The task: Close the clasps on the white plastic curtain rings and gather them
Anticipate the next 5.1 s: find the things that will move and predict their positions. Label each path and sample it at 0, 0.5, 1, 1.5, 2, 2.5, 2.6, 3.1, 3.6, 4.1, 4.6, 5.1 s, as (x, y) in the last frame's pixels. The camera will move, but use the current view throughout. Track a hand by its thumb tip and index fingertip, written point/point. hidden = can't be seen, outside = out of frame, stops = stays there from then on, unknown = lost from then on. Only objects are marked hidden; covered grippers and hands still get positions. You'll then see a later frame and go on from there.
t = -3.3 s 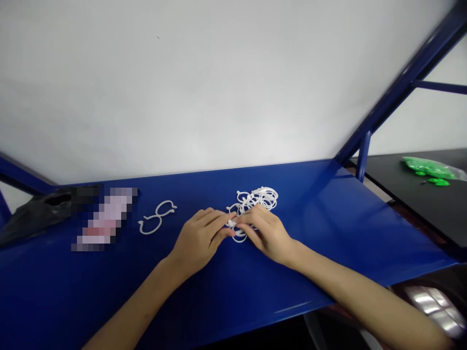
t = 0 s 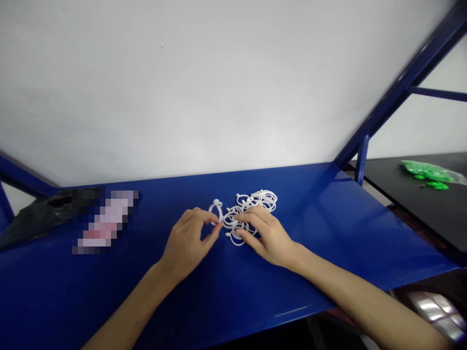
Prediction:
white plastic curtain ring: (216, 211) (230, 222) (228, 225) (228, 231) (231, 226) hidden hidden hidden hidden hidden hidden hidden
pile of white curtain rings: (249, 209) (249, 209) (249, 209) (249, 209) (249, 209) (249, 209) (242, 220) (239, 212) (235, 211) (236, 213) (240, 209) (237, 212)
left hand: (218, 221)/(216, 220) (231, 230)/(227, 220) (227, 225)/(227, 237) (230, 231)/(228, 242) (234, 229)/(231, 231) (232, 231)/(230, 214) (239, 242)/(236, 211) (238, 234)/(234, 206) (232, 229)/(223, 203) (234, 234)/(227, 201) (243, 256)/(239, 210) (237, 239)/(235, 206)
right hand: (239, 232)/(234, 221) (240, 230)/(241, 230) (241, 234)/(230, 228) (242, 241)/(229, 236) (242, 225)/(233, 223) (246, 207)/(248, 194) (242, 211)/(248, 193) (232, 227)/(238, 196) (236, 222)/(243, 194) (235, 226)/(240, 197) (237, 222)/(244, 196) (246, 209)/(255, 189)

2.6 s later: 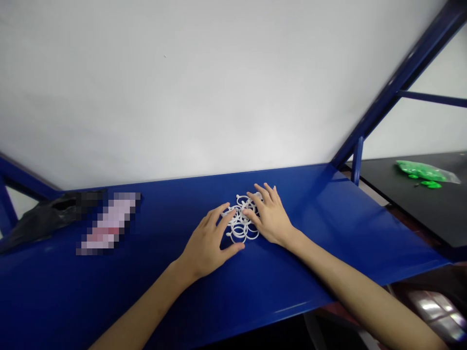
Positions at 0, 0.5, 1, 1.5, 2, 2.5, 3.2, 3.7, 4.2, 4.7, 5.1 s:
pile of white curtain rings: (242, 218) (239, 211) (235, 210) (236, 212) (240, 209) (236, 212) stops
left hand: (239, 241)/(236, 211) (238, 234)/(233, 207) (232, 229)/(223, 204) (234, 234)/(227, 202) (244, 255)/(239, 210) (237, 239)/(235, 207) (239, 237)/(234, 205) (199, 205)/(192, 198) (197, 209)/(190, 199) stops
right hand: (242, 211)/(247, 194) (232, 227)/(238, 197) (236, 222)/(242, 195) (235, 226)/(240, 198) (237, 223)/(243, 197) (246, 209)/(254, 190) (238, 223)/(245, 197) (246, 209)/(253, 189) (244, 214)/(246, 196) (238, 250)/(236, 239) (238, 247)/(239, 240)

